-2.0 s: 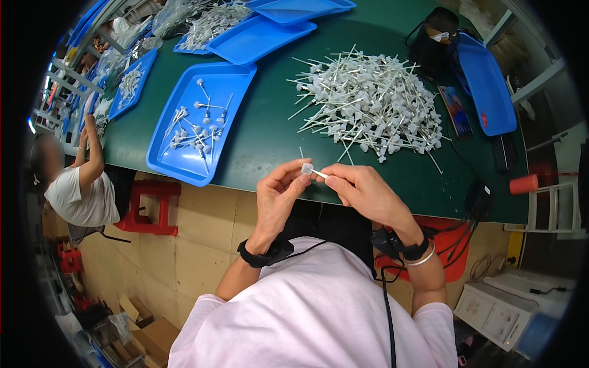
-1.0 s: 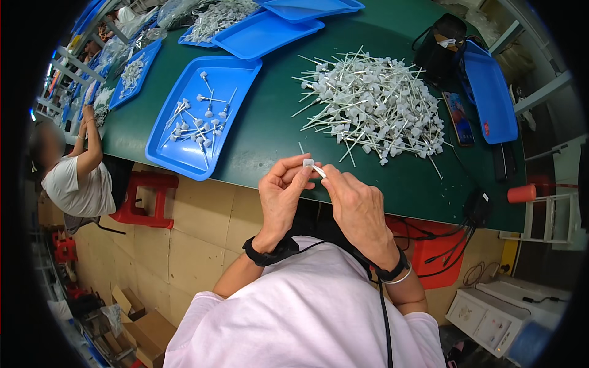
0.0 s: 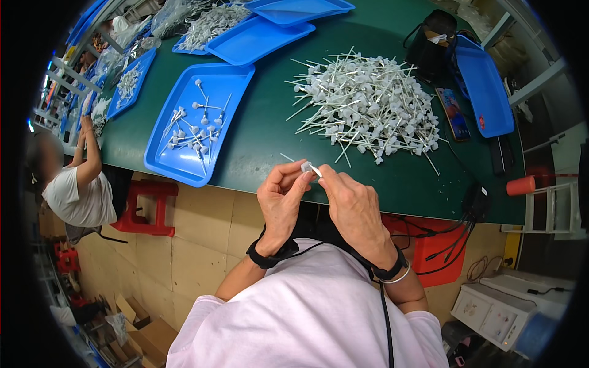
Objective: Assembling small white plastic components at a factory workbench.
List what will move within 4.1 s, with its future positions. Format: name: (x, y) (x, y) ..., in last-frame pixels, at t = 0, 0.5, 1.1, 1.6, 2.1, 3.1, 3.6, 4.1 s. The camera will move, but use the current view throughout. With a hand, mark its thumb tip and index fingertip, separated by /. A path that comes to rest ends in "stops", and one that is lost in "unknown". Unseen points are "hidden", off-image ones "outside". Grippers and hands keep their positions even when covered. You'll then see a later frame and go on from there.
metal tweezers: (318, 173) (319, 174) (319, 176) (320, 177) (320, 176) (310, 168) (290, 162) hidden
white plastic component with stem: (302, 165) (302, 165) (305, 164) (305, 165) (305, 165) (293, 162) (272, 155) (279, 149)
left hand: (307, 174)/(302, 162) (306, 174)/(304, 163) (306, 175)/(305, 162) (308, 177)/(307, 162) (307, 179)/(307, 164) (294, 171)/(295, 159) (273, 163)/(275, 153) (280, 158)/(287, 151)
right hand: (322, 182)/(327, 174) (322, 183)/(327, 177) (323, 182)/(324, 174) (324, 182)/(322, 173) (324, 178)/(321, 186) (315, 173)/(319, 174) (295, 164)/(294, 164) (295, 157)/(295, 156)

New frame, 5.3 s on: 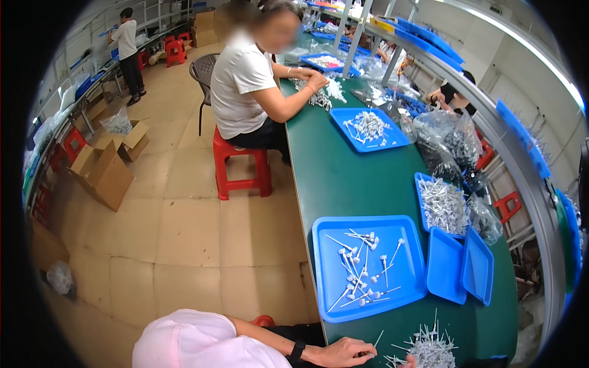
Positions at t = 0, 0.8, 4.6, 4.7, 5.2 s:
left hand: (370, 359)/(372, 355) (370, 349)/(374, 341) (364, 353)/(369, 348) stops
right hand: outside/(403, 358) outside/(406, 328) unknown

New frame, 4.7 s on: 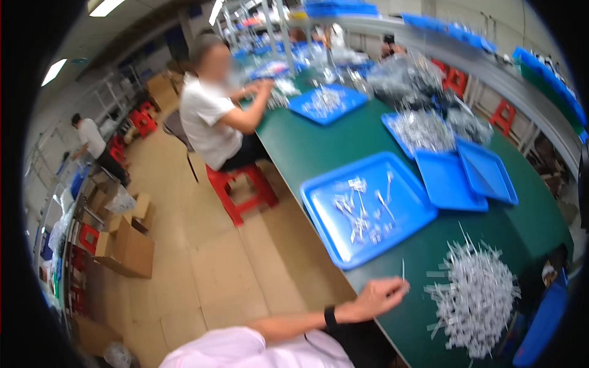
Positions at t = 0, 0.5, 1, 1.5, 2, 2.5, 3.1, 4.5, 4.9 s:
metal tweezers: hidden (404, 336) (384, 293) (401, 299) (414, 303) (424, 306) (407, 310) (400, 311) (402, 311)
white plastic component with stem: (404, 282) (406, 284) (405, 283) (404, 282) (402, 281) (406, 287) (399, 296) stops
left hand: (402, 289)/(405, 284) (403, 294)/(406, 287) (403, 295)/(404, 288) (404, 294)/(405, 289) (405, 292)/(404, 287) (402, 291)/(407, 289) (396, 302)/(402, 293) (393, 308)/(398, 299) (394, 307)/(399, 298)

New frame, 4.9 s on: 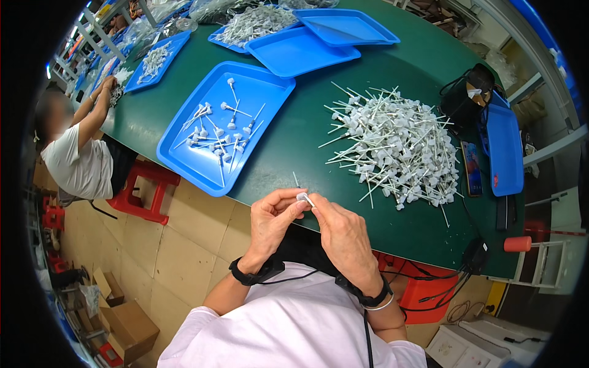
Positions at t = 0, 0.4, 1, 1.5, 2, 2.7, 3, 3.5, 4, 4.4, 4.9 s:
metal tweezers: (311, 203) (309, 204) (314, 204) (311, 202) (319, 202) (335, 211) (334, 213) (341, 214) (345, 214) (344, 194) (323, 197)
white plastic component with stem: hidden hidden hidden hidden hidden hidden hidden hidden (341, 144) (317, 177) (312, 189)
left hand: (303, 204)/(303, 191) (301, 207)/(300, 193) (302, 199)/(304, 188) (304, 202)/(305, 190) (301, 196)/(307, 188) (293, 191)/(298, 185) (217, 142)/(209, 126) (341, 120)/(348, 115) (337, 145)/(334, 141) (315, 180)/(310, 177) (310, 187)/(314, 186)
right hand: (317, 210)/(313, 199) (317, 211)/(314, 201) (323, 215)/(322, 206) (323, 217)/(319, 204) (328, 214)/(326, 201) (341, 218)/(339, 210) (336, 221)/(337, 209) (343, 223)/(343, 210) (347, 222)/(346, 211) (348, 201)/(344, 190) (325, 201)/(318, 194)

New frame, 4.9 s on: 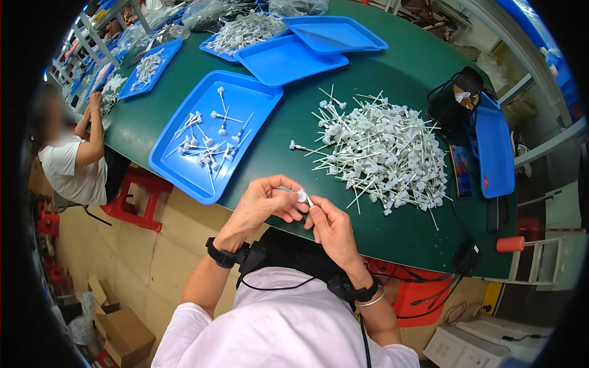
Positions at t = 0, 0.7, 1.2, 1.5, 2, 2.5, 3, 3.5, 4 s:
left hand: (296, 194)/(301, 192) (294, 206)/(296, 193) (298, 207)/(299, 197) (298, 207)/(297, 198) (297, 207)/(298, 196) (299, 208)/(301, 197) (301, 210)/(302, 198) (301, 211)/(303, 198) (295, 212)/(298, 199)
right hand: (312, 207)/(305, 200) (317, 212)/(319, 197) (310, 215)/(314, 202) (311, 217)/(312, 201) (313, 217)/(315, 204) (312, 217)/(313, 204) (314, 217)/(312, 204) (315, 217)/(313, 208) (314, 214)/(311, 216)

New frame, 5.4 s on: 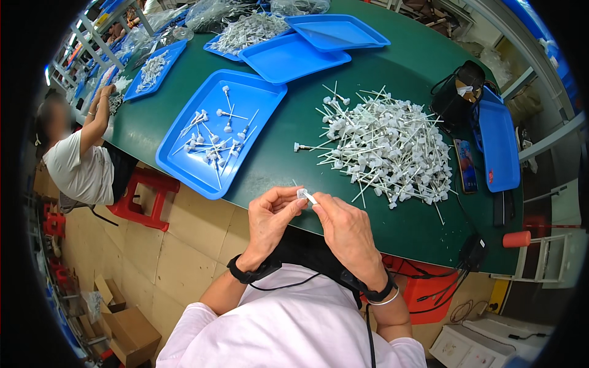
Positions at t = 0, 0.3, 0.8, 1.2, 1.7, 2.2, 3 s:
metal tweezers: (312, 200) (312, 199) (314, 200) (313, 201) (318, 198) (312, 197) (294, 143)
white plastic component with dark-collared stem: (306, 147) (306, 147) (306, 147) (306, 147) (306, 147) (306, 147) (291, 147)
left hand: (302, 201)/(300, 189) (302, 203)/(301, 191) (301, 203)/(300, 190) (299, 202)/(299, 191) (299, 194)/(299, 183) (298, 193)/(299, 185) (232, 166)/(225, 148)
right hand: (317, 207)/(319, 201) (318, 208)/(319, 201) (318, 205)/(318, 202) (317, 203)/(310, 209) (323, 204)/(324, 204) (317, 205)/(320, 199) (300, 151)/(299, 147)

